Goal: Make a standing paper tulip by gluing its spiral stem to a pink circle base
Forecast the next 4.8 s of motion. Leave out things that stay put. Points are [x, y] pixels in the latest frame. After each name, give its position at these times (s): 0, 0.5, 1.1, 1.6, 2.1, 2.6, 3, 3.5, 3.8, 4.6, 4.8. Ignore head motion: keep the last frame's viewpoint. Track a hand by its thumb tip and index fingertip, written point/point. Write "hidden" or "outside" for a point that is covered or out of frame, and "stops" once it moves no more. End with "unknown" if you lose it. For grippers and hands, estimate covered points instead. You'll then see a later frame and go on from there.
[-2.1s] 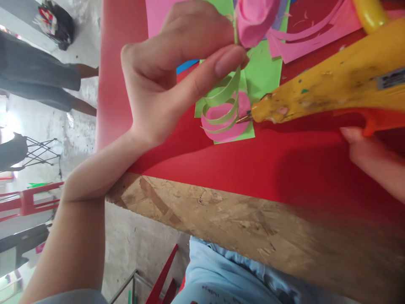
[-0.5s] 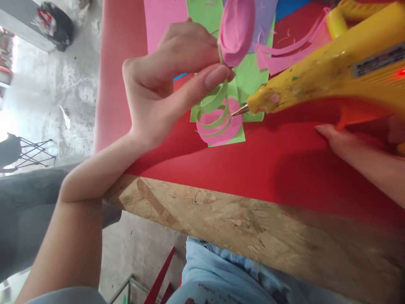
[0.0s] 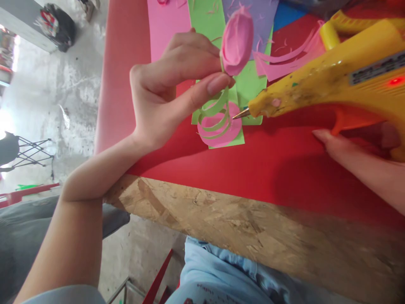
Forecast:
pink paper tulip with green spiral stem and round base: [225, 91] [222, 102] [219, 109] [221, 108] [219, 112] [220, 112] [221, 114] stops
left hand: [220, 81]/[236, 84] [232, 80]/[224, 99] [228, 89]/[229, 95] [227, 88]/[223, 97] [227, 92]/[228, 95] [227, 95]/[228, 94] [230, 95]/[230, 95] [225, 92]/[232, 85] [209, 124]/[217, 69] [214, 139]/[219, 105] [213, 140]/[218, 106]

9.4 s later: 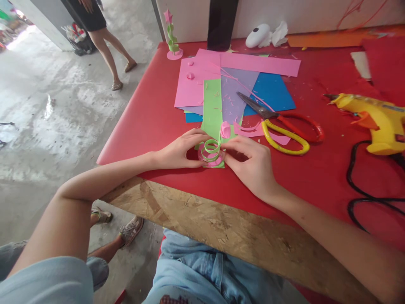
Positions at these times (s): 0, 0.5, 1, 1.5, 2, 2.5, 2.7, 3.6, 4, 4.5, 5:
left hand: [206, 163]/[213, 145] [205, 163]/[213, 145] [205, 163]/[214, 145] [205, 165]/[213, 145] [203, 169]/[217, 131] [201, 168]/[217, 135] [203, 161]/[211, 125] [203, 163]/[217, 143] stops
right hand: [220, 150]/[213, 151] [220, 150]/[214, 150] [222, 150]/[216, 150] [223, 149]/[215, 149] [222, 148]/[216, 148] [224, 146]/[218, 147] [226, 145]/[219, 148] [219, 140]/[218, 137] [216, 141]/[215, 139] [216, 142]/[215, 140] [228, 142]/[223, 141]

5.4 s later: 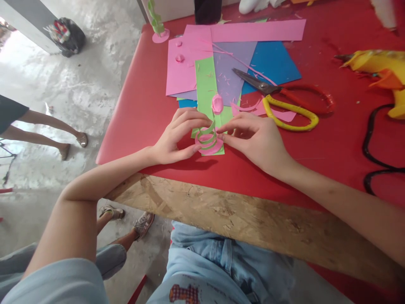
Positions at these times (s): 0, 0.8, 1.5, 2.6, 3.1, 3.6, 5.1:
left hand: [201, 148]/[212, 130] [200, 148]/[212, 130] [198, 148]/[211, 129] [206, 153]/[214, 121] [203, 151]/[215, 124] [203, 151]/[213, 127] [199, 146]/[212, 118]

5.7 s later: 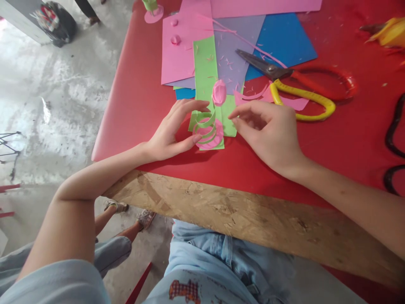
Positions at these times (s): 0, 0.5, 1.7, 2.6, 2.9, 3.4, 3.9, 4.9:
long green paper strip: [205, 79] [205, 79] [205, 79] [205, 79] [205, 79] [205, 79] [205, 79] [235, 70]
left hand: [201, 139]/[213, 106] [191, 135]/[198, 103] [193, 143]/[205, 94] [191, 137]/[201, 103] [196, 118]/[205, 95] [203, 113]/[216, 103] [208, 117]/[218, 105] [208, 123]/[219, 93]
right hand: [232, 122]/[227, 122] [256, 146]/[244, 146] [222, 139]/[203, 113] [222, 140]/[206, 115] [223, 140]/[207, 115] [222, 141]/[206, 116] [224, 141]/[205, 118] [219, 136]/[210, 113]

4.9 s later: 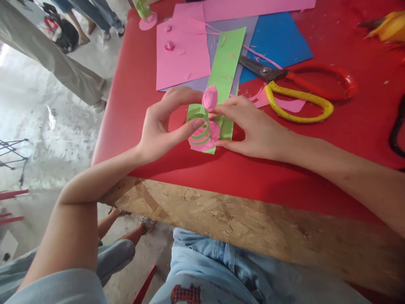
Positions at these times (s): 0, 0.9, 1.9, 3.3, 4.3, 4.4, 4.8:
yellow hot glue gun: [392, 29] [392, 29] [392, 29] outside outside outside outside
pink paper tulip with green spiral stem and round base: [205, 123] [206, 113] stops
long green paper strip: [224, 76] [228, 68] stops
left hand: [199, 130]/[209, 100] [205, 136]/[205, 86] [209, 98]/[208, 92] [206, 107]/[202, 103] stops
right hand: [215, 141]/[205, 117] [215, 130]/[207, 109] [217, 130]/[208, 111] [387, 87]/outside unknown

